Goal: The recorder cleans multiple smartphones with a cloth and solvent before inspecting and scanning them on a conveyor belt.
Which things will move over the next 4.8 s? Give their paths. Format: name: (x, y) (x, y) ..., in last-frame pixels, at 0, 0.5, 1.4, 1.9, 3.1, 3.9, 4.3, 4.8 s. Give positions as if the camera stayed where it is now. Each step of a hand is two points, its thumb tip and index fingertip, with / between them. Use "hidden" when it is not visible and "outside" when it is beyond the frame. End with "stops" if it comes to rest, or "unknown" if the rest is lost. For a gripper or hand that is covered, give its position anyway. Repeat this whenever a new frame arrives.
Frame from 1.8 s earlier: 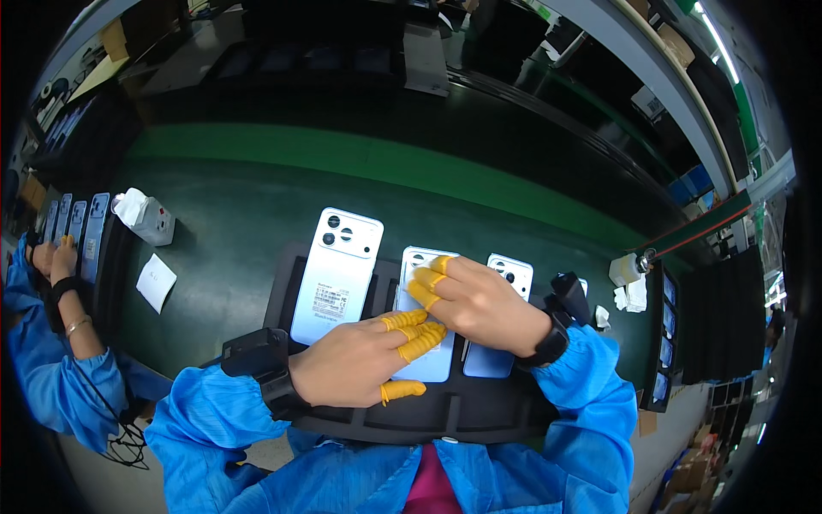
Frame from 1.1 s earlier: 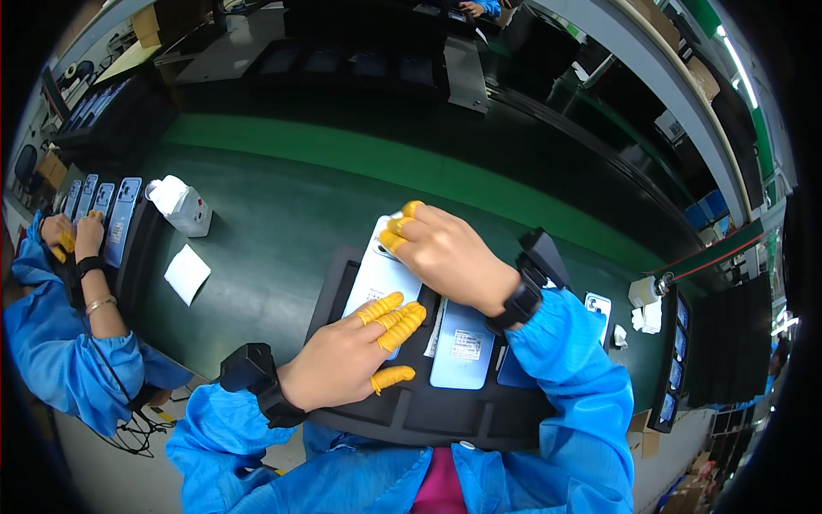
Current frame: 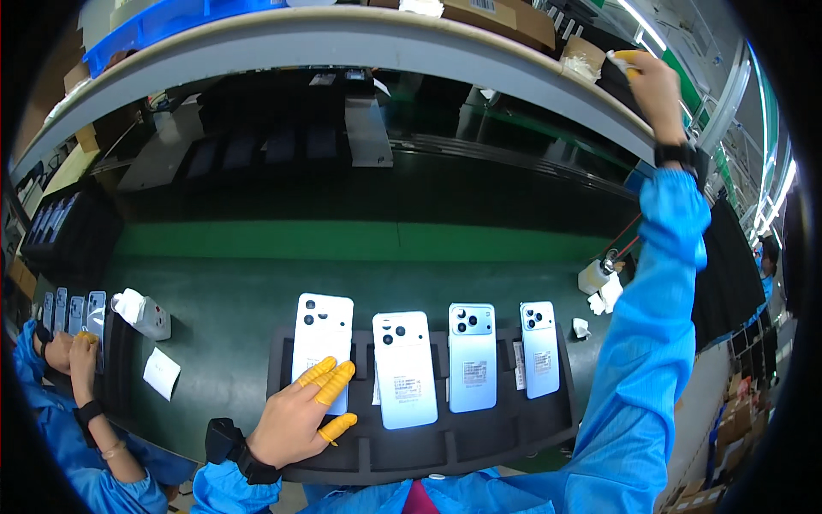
light blue smartphone: (322, 350) (322, 350) (407, 438) (389, 433) (338, 407) (415, 506) stops
light blue smartphone: (405, 369) (405, 369) (405, 369) (405, 369) (405, 369) (405, 369) (400, 366) (448, 417)
light blue smartphone: (471, 356) (471, 356) (471, 356) (471, 356) (471, 356) (471, 356) (486, 350) (500, 373)
light blue smartphone: (539, 348) (539, 348) (571, 378) (572, 365) (589, 351) (552, 429) stops
left hand: (353, 419)/(347, 368) (344, 409)/(338, 364) (375, 432)/(369, 380) (382, 424)/(372, 368) (228, 330)/(287, 332) (345, 354)/(289, 308) (418, 317)/(381, 293) (449, 438)/(460, 366)
right hand: (627, 67)/(616, 51) (573, 233)/(578, 202) (543, 400)/(600, 332) (556, 359)/(599, 311) (585, 322)/(604, 291) (447, 317)/(475, 283) (479, 337)/(514, 269) (489, 410)/(540, 332)

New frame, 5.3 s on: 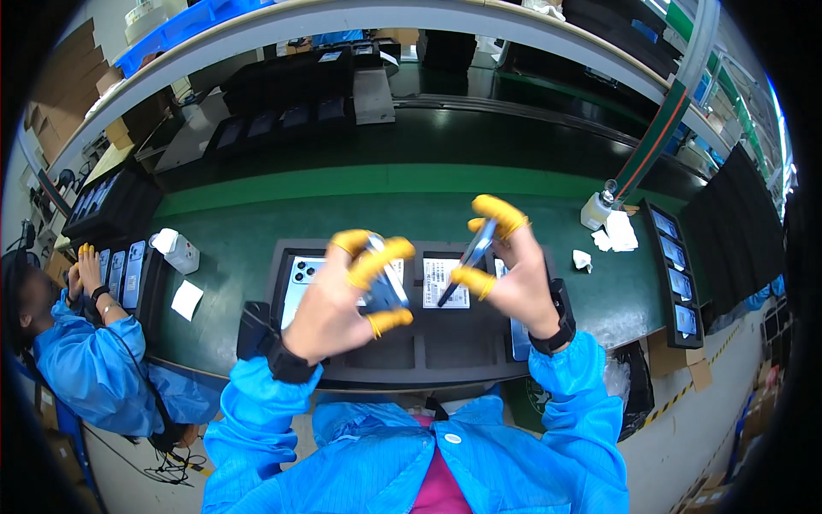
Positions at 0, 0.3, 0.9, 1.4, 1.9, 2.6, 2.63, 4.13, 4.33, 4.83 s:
light blue smartphone: (301, 296) (301, 296) (301, 296) (301, 296) (301, 296) (405, 257) (410, 251) (672, 218) stops
light blue smartphone: (383, 276) (321, 238) (361, 248) (370, 266) (380, 311) (455, 296) (457, 293) (681, 245) stops
light blue smartphone: (467, 262) (490, 241) (504, 233) (482, 256) (460, 316) (515, 339) (515, 339) (692, 277) (692, 280) (687, 282)
light blue smartphone: (520, 334) (520, 334) (520, 334) (520, 334) (520, 334) (579, 368) (578, 373) (701, 316) (701, 319) (692, 320)
black foam tray: (417, 316) (417, 316) (417, 316) (417, 316) (417, 316) (486, 316) (488, 314) (685, 265) stops
left hand: (396, 314)/(403, 244) (264, 200)/(308, 205) (304, 208)/(343, 231) (364, 234)/(344, 204) (340, 281)/(308, 253) (346, 242)/(345, 224) (359, 231)/(359, 214) (221, 257)/(225, 229) (185, 269)/(184, 244) (211, 265)/(208, 237)
right hand: (461, 270)/(483, 206) (534, 196)/(508, 210) (538, 196)/(505, 220) (474, 243)/(507, 190) (517, 291)/(541, 265) (582, 396)/(587, 401) (584, 399)/(583, 405) (699, 333)/(697, 323) (699, 336)/(697, 328) (708, 338)/(712, 357)

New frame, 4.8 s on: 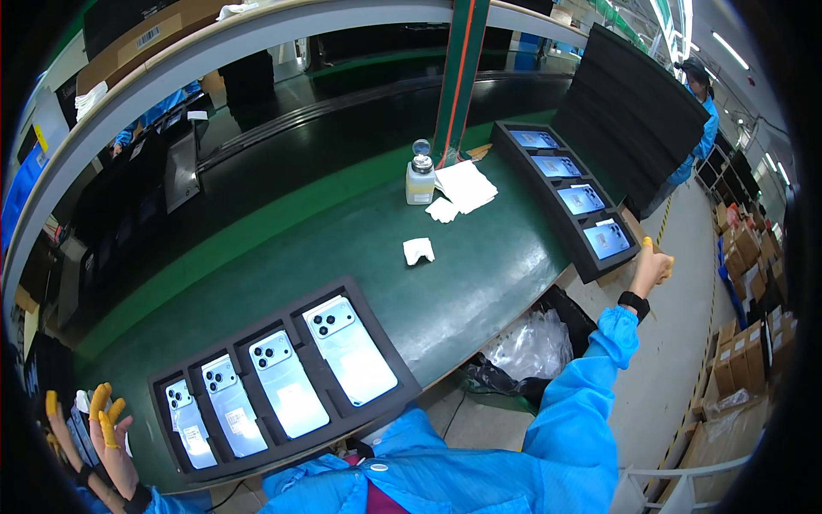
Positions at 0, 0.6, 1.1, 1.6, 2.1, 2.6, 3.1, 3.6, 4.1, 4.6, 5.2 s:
black foam tray: (267, 388) (267, 388) (275, 394) (246, 399) (253, 394) (268, 392) stops
light blue smartphone: (189, 423) (189, 423) (184, 428) (156, 435) (158, 432) (175, 430) (198, 426) (194, 424) (173, 398) stops
light blue smartphone: (232, 405) (232, 405) (239, 405) (213, 411) (222, 409) (240, 406) (243, 403) (243, 403) (243, 403) (244, 400) (230, 390)
light blue smartphone: (288, 384) (288, 384) (297, 380) (276, 385) (289, 378) (306, 374) (309, 371) (309, 371) (303, 371) (292, 376) (253, 343)
light blue smartphone: (349, 350) (349, 350) (350, 350) (325, 358) (321, 359) (335, 354) (359, 344) (328, 320) (315, 312) stops
left hand: (106, 416)/(97, 392) (130, 435)/(122, 418) (179, 433)/(166, 426) (158, 445)/(145, 437) (164, 445)/(147, 436) (175, 438)/(161, 427) (191, 384)/(184, 376) (201, 381)/(178, 378) (197, 340)/(181, 328) (248, 366)/(235, 351) (229, 333)/(214, 330)
right hand: (638, 237)/(653, 252) (591, 263)/(614, 242) (398, 328)/(413, 317) (393, 331)/(408, 316) (405, 332)/(415, 317) (403, 319)/(411, 307) (328, 314)/(333, 299) (307, 298)/(299, 261) (268, 355)/(270, 338) (264, 360)/(254, 322) (268, 281)/(268, 249)

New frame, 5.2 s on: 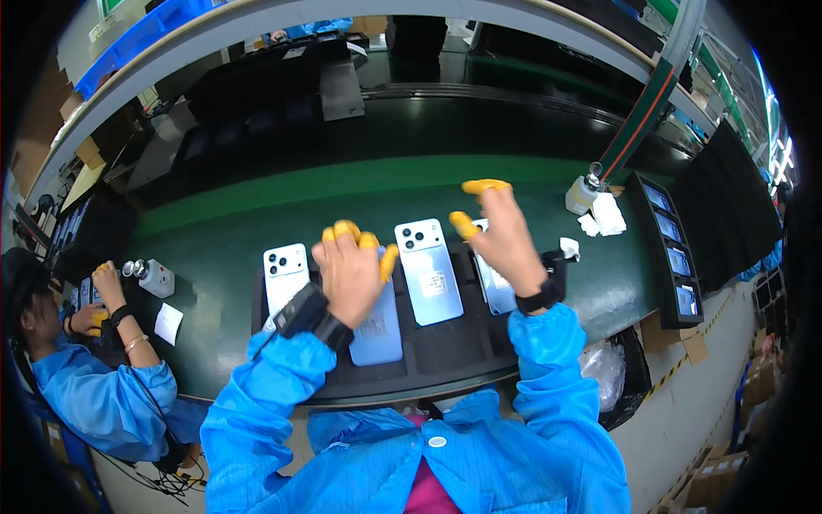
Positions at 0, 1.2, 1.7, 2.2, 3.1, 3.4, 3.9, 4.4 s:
light blue smartphone: (372, 308) (361, 275) stops
clear protective films: hidden (457, 243) (427, 261) (366, 223) (378, 224) (290, 269) (299, 267) (463, 191)
left hand: (383, 253)/(366, 245) (483, 383)/(491, 346) (437, 396)/(446, 366) (432, 390)/(426, 346) (398, 380)/(383, 335) (389, 402)/(386, 371) (320, 403)/(314, 375) (332, 381)/(304, 343)
right hand: (459, 220)/(472, 192) (450, 299)/(447, 282) (427, 309)/(431, 298) (374, 300)/(375, 281) (382, 226)/(392, 206) (301, 328)/(296, 312) (288, 322)/(298, 312) (561, 182)/(541, 167)

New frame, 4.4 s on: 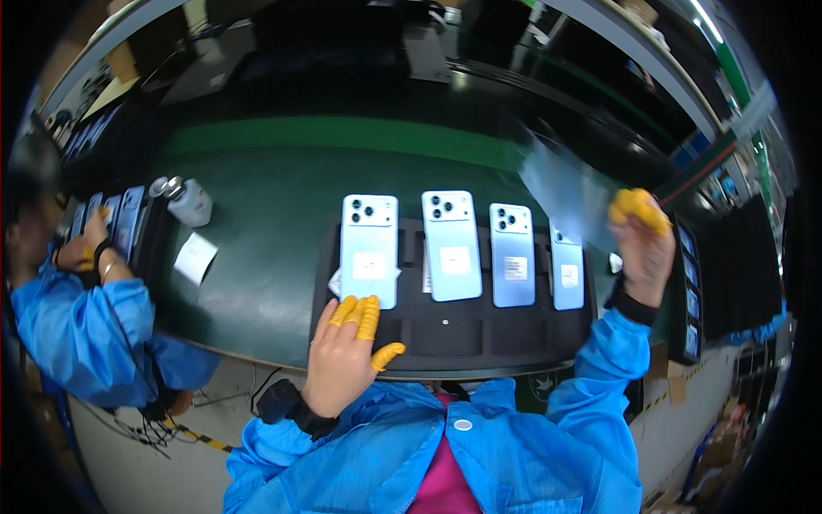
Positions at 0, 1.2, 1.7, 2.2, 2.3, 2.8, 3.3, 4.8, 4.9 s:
small white cleaning cloth: (615, 263) (615, 263) (615, 263) (615, 263) (615, 263) (615, 263) (614, 264) (649, 208) (648, 206)
clear protective films: (565, 190) (581, 376) (649, 352) (596, 384) (590, 389) hidden hidden hidden hidden
left hand: (393, 349)/(373, 305) (324, 314)/(319, 291) (330, 317)/(323, 297) (354, 314)/(348, 298) (355, 312)/(348, 296) (335, 320)/(327, 301) (344, 331)/(340, 309) (597, 351)/(619, 322) (615, 363)/(642, 337)
right hand: (650, 211)/(637, 192) (581, 365)/(584, 365) (659, 350)/(652, 363) (588, 394)/(593, 406) (578, 400)/(587, 409) (638, 369)/(646, 372) (614, 285)/(614, 265) (647, 216)/(642, 209) (648, 215)/(643, 208)

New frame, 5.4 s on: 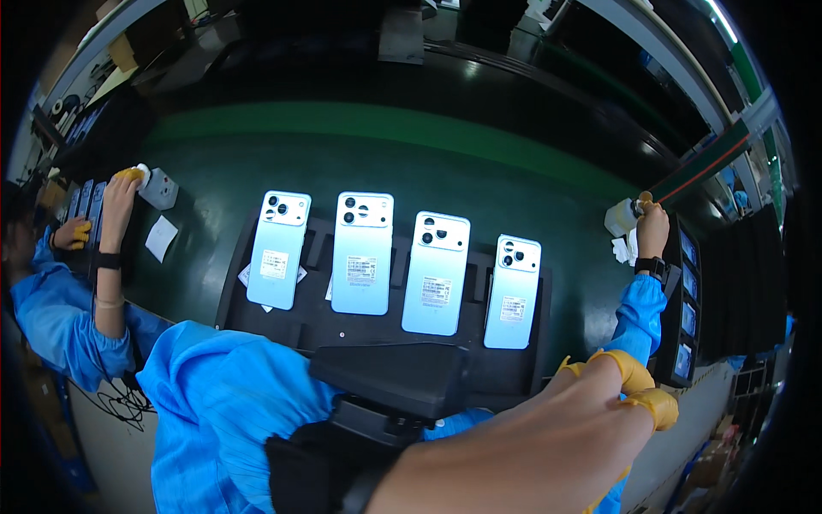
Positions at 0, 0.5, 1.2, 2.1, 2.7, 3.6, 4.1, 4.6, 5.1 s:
small white cleaning cloth: (641, 206) (579, 221) (514, 257) (510, 268) (533, 255) (447, 248) (469, 226) (357, 202) (353, 225)
left hand: (598, 480)/(621, 440) (493, 337)/(518, 306) (481, 353)/(497, 325) (482, 351)/(495, 326) (481, 348)/(502, 323) (430, 349)/(440, 313) (434, 350)/(454, 313) (380, 341)/(389, 289) (362, 342)/(381, 300)
right hand: (646, 213)/(642, 205) (592, 242)/(587, 230) (521, 286)/(516, 266) (519, 296)/(515, 279) (537, 281)/(533, 268) (465, 273)/(456, 258) (488, 248)/(483, 243) (381, 219)/(371, 212) (375, 255)/(367, 247)

